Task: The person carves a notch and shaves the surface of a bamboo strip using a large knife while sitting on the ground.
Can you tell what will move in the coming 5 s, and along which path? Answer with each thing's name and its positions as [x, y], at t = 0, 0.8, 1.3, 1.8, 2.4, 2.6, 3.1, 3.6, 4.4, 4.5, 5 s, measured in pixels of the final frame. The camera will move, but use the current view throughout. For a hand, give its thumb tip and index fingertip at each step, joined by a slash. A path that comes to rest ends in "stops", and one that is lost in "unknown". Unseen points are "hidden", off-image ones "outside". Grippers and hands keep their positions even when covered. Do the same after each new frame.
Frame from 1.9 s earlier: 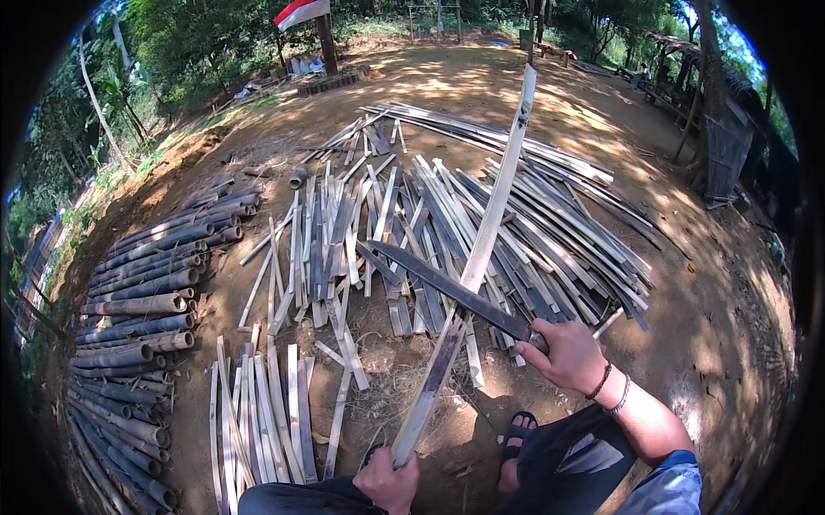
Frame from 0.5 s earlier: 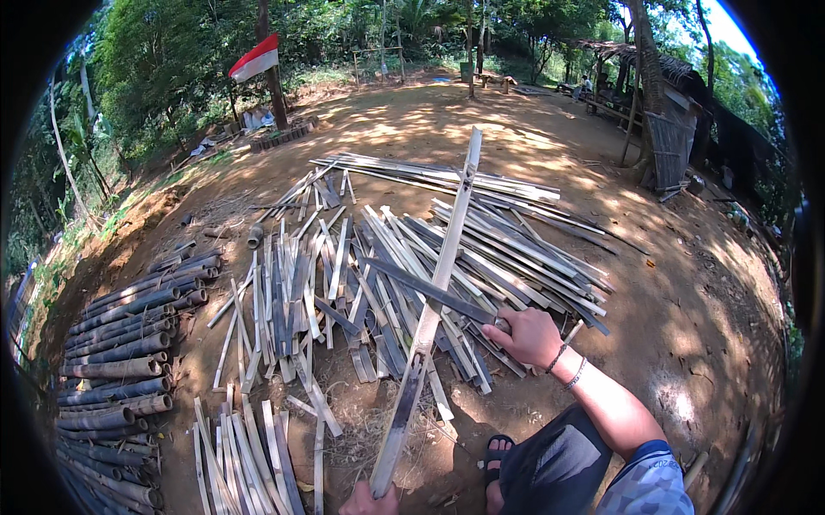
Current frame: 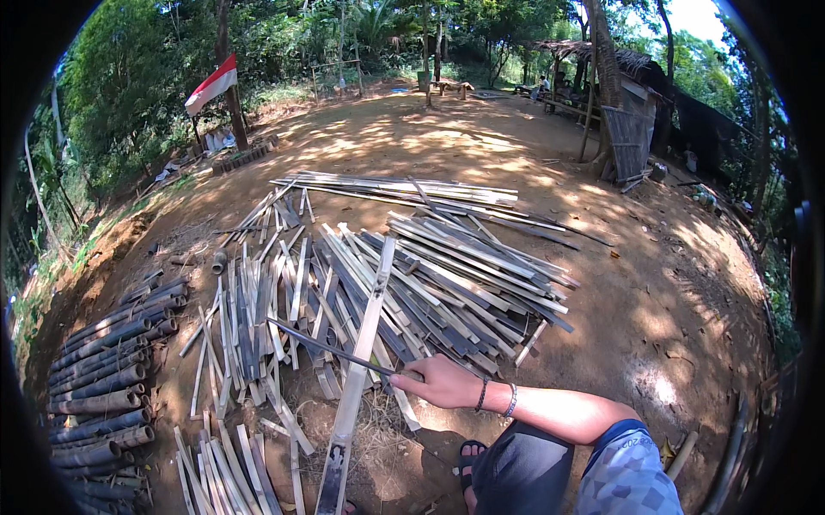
bamboo strip with dark patch: [362, 354] [338, 482] [284, 492] [267, 508] [238, 511] [239, 506] outside outside stops
large knife with wooden handle: [351, 358] [323, 371] [369, 344] [333, 367] [292, 465] [275, 503] [289, 480] [283, 500] [283, 491] [287, 485] [281, 477]
right hand: [395, 379]/[422, 388] [366, 392]/[395, 407] [406, 373]/[425, 401] [377, 388]/[398, 410] [328, 493]/[353, 492] outside [326, 499]/[337, 498] [329, 513]/[343, 513] [328, 502]/[341, 504] [330, 494]/[345, 497] [318, 494]/[333, 499]

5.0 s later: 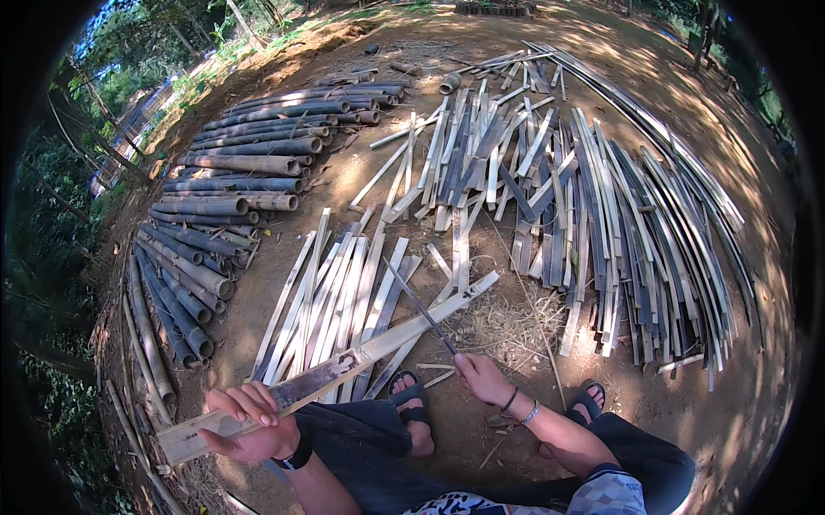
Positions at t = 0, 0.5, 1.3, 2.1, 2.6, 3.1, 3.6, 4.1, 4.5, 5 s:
bamboo strip with dark patch: [375, 349] [379, 352] [385, 353] [385, 351] [390, 352] [393, 351] [394, 352] [394, 352] [398, 352] [400, 348]
large knife with wooden handle: [429, 319] [410, 336] [419, 329] [397, 346] [408, 344] [422, 327] [441, 329] [424, 332] [448, 322] [483, 301]
left hand: [195, 431]/[239, 419] [215, 458]/[255, 438] [219, 460]/[254, 439] [215, 455]/[249, 435] [222, 460]/[254, 439] [224, 463]/[256, 443] [229, 466]/[256, 446] [230, 473]/[256, 452] [237, 475]/[260, 453] [231, 473]/[251, 449]
right hand: [454, 359]/[459, 371] [442, 382]/[451, 388] [443, 373]/[452, 386] [426, 394]/[433, 402] [438, 388]/[440, 395] [451, 370]/[450, 382] [451, 370]/[449, 376] [452, 376]/[457, 385] [465, 360]/[474, 376] [483, 336]/[491, 358]

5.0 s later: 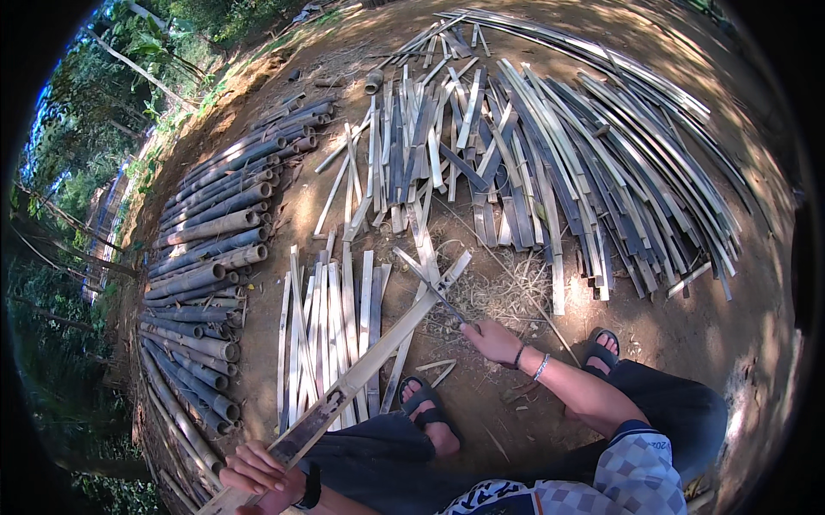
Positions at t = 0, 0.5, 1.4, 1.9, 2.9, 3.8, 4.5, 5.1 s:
large knife with wooden handle: [440, 297] [469, 298] [553, 253] [558, 275] [550, 288] [555, 294] stops
right hand: [462, 326]/[480, 344] [473, 306]/[477, 331] [541, 245]/[535, 246] [555, 272]/[544, 278] [516, 322]/[522, 296] outside/[420, 512] [594, 255]/[570, 249] unknown

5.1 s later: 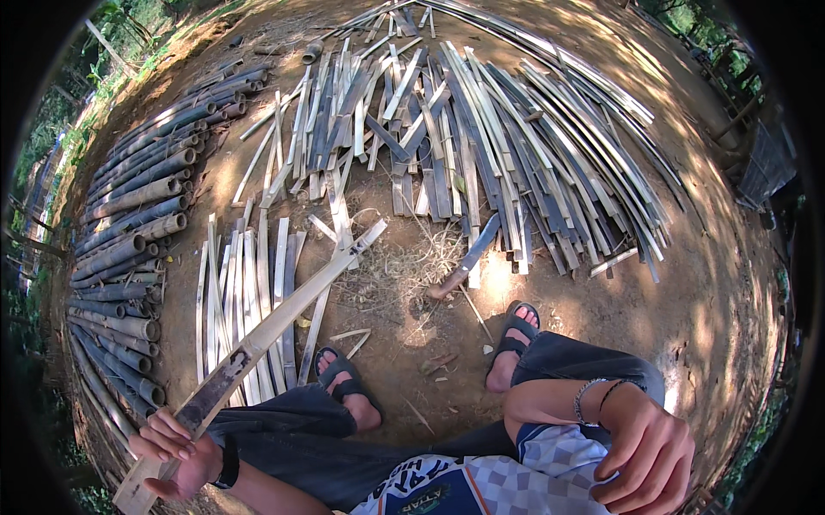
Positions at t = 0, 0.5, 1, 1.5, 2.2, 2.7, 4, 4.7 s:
large knife with wooden handle: [469, 260] [469, 260] [469, 260] [466, 257] [464, 253] [492, 262] [359, 198] [370, 221]
right hand: outside/[638, 514] [511, 243]/[486, 245] [471, 271]/[464, 287] [448, 264]/[449, 278] [451, 252]/[445, 264] [487, 255]/[481, 265] [373, 230]/[375, 246] [388, 257]/[388, 265]

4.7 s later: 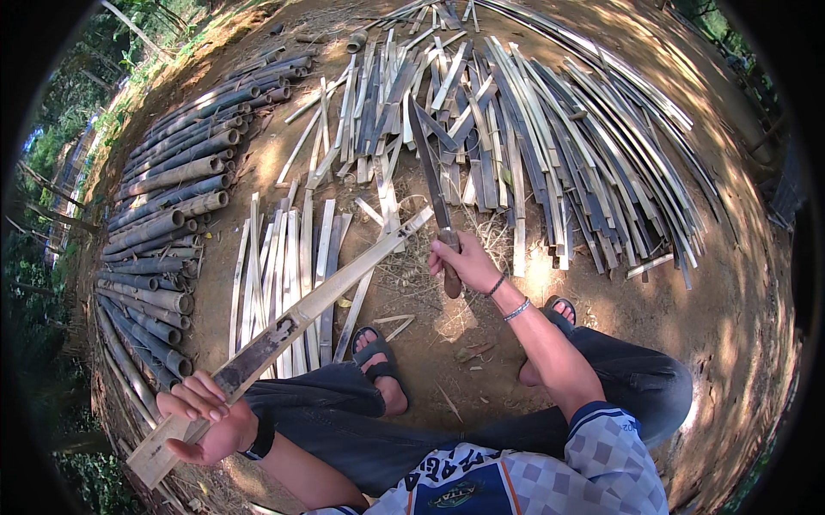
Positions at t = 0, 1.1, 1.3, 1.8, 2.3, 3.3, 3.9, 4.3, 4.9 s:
large knife with wooden handle: [436, 196] [377, 266] [374, 259] [354, 288] [393, 251] [400, 256] [409, 254] [419, 251] [434, 249]
left hand: [164, 445]/[189, 417] [178, 450]/[185, 426] [178, 452]/[188, 428] [185, 455]/[194, 432] [179, 451]/[187, 429] stops
right hand: [435, 241]/[434, 249] [401, 299]/[420, 313] [405, 297]/[420, 311] [400, 314]/[415, 327] [421, 278]/[436, 302] [423, 282]/[438, 298] [430, 278]/[447, 294] [435, 279]/[451, 295] [442, 268]/[454, 290]

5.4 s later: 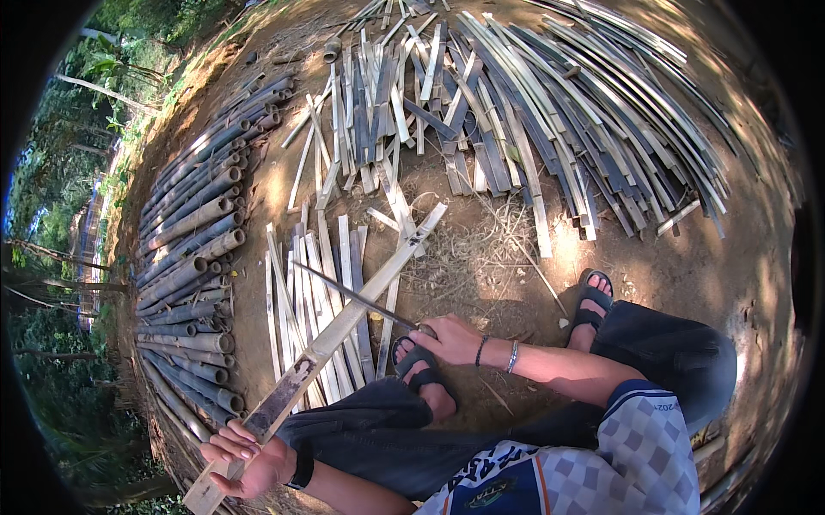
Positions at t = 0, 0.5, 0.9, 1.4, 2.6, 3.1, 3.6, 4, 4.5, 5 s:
bamboo strip with dark patch: [325, 344] [329, 354] [338, 334] [345, 329] [321, 275] [285, 273] [263, 289] [279, 302] [315, 314] [314, 317]
large knife with wooden handle: [374, 308] [429, 323] [393, 313] [371, 343] [491, 146] [545, 127] [459, 181] [366, 276] [382, 301] [369, 305]
left hand: [207, 475]/[226, 461] [219, 482]/[236, 464] [229, 462]/[247, 446] [227, 461]/[247, 448] [130, 291]/[175, 272] [132, 263]/[176, 247] [132, 282]/[149, 243] [135, 371]/[136, 328] [184, 437]/[198, 402] [187, 448]/[200, 408]
right hand: [412, 335]/[426, 336] [455, 345]/[459, 373] [442, 333]/[458, 357] [432, 363]/[452, 362] [527, 178]/[509, 226] [566, 172]/[556, 214] [503, 237]/[510, 263] [426, 335]/[437, 340] [420, 335]/[434, 340] [417, 332]/[437, 335]

